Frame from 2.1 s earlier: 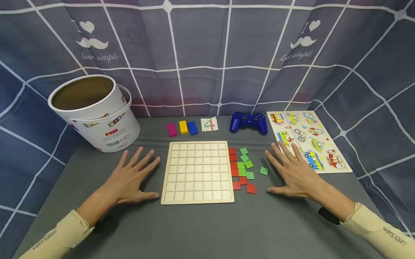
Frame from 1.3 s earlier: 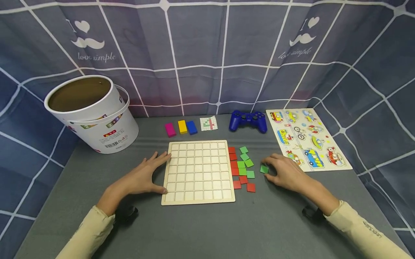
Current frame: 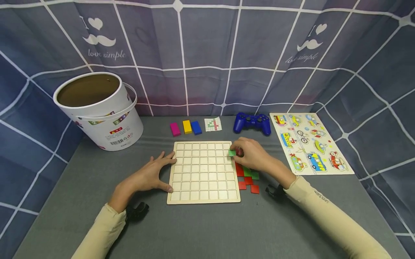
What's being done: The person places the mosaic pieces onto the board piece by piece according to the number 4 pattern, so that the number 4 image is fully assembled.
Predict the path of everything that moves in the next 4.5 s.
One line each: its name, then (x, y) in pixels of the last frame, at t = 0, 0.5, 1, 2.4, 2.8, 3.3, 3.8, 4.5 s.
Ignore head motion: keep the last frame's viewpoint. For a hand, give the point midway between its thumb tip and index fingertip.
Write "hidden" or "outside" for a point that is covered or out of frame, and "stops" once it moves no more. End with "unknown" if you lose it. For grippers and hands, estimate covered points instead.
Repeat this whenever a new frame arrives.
green square mosaic tile: (231, 153) (217, 147) (212, 146) stops
green square mosaic tile: (248, 151) (248, 151) (248, 151) (248, 151) (247, 151) (248, 151) (235, 149) (211, 153)
right hand: (231, 155) (216, 148) (210, 147) (250, 150) (248, 152) (248, 151) (234, 150) (210, 154)

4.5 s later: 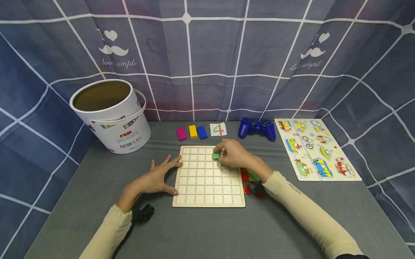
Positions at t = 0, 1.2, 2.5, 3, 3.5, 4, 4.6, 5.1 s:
light green square mosaic tile: hidden hidden (259, 170) (249, 167) (228, 164) (210, 165) (202, 165) (201, 165)
right hand: (215, 157) (215, 154) (259, 171) (249, 170) (229, 166) (210, 166) (201, 167) (200, 165)

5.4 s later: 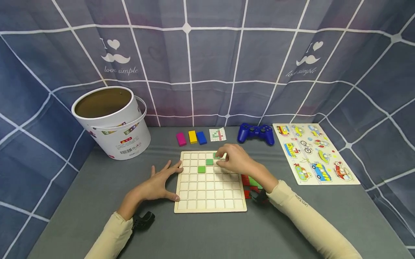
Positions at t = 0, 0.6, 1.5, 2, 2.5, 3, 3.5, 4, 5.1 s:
light green square mosaic tile: hidden hidden (257, 174) (256, 172) (238, 172) (215, 175) (198, 175) (193, 177) (193, 176)
right hand: (215, 161) (244, 172) (258, 177) (256, 174) (238, 174) (214, 176) (196, 178) (192, 179) (230, 168)

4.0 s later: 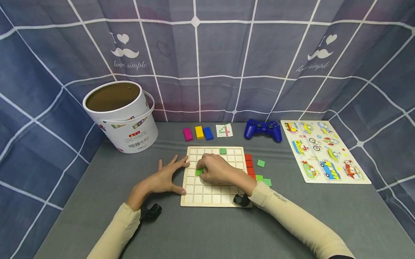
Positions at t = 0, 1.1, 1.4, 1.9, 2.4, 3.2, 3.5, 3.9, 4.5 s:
green square mosaic tile: (261, 163) hidden hidden (260, 163) (261, 162) (242, 165) (231, 169) (216, 174) (200, 180)
right hand: (198, 174) (237, 165) (248, 164) (261, 166) (262, 165) (242, 167) (230, 171) (215, 176) (198, 183)

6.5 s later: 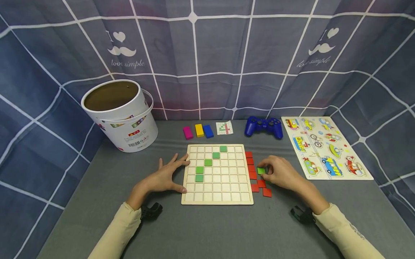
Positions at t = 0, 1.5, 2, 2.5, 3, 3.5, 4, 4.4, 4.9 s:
light green square mosaic tile: (261, 170) (208, 178) stops
green square mosaic tile: (269, 180) (269, 180) (269, 180) (269, 179) (269, 178) (257, 175) (231, 177) (218, 178) (217, 178)
right hand: (259, 173) (205, 181) (213, 181) (252, 180) (269, 181) (257, 178) (233, 180) (219, 180) (219, 177)

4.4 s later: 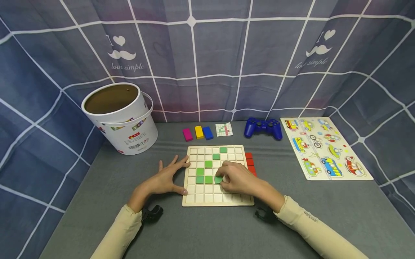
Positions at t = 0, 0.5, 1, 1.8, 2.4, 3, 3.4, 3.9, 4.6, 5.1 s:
red square mosaic tile: (249, 155) (249, 155) (249, 155) (249, 155) (251, 153) (239, 151) (226, 156) stops
right hand: (219, 182) (219, 178) (243, 158) (247, 154) (249, 154) (236, 153) (224, 158) (222, 158) (249, 157) (248, 158)

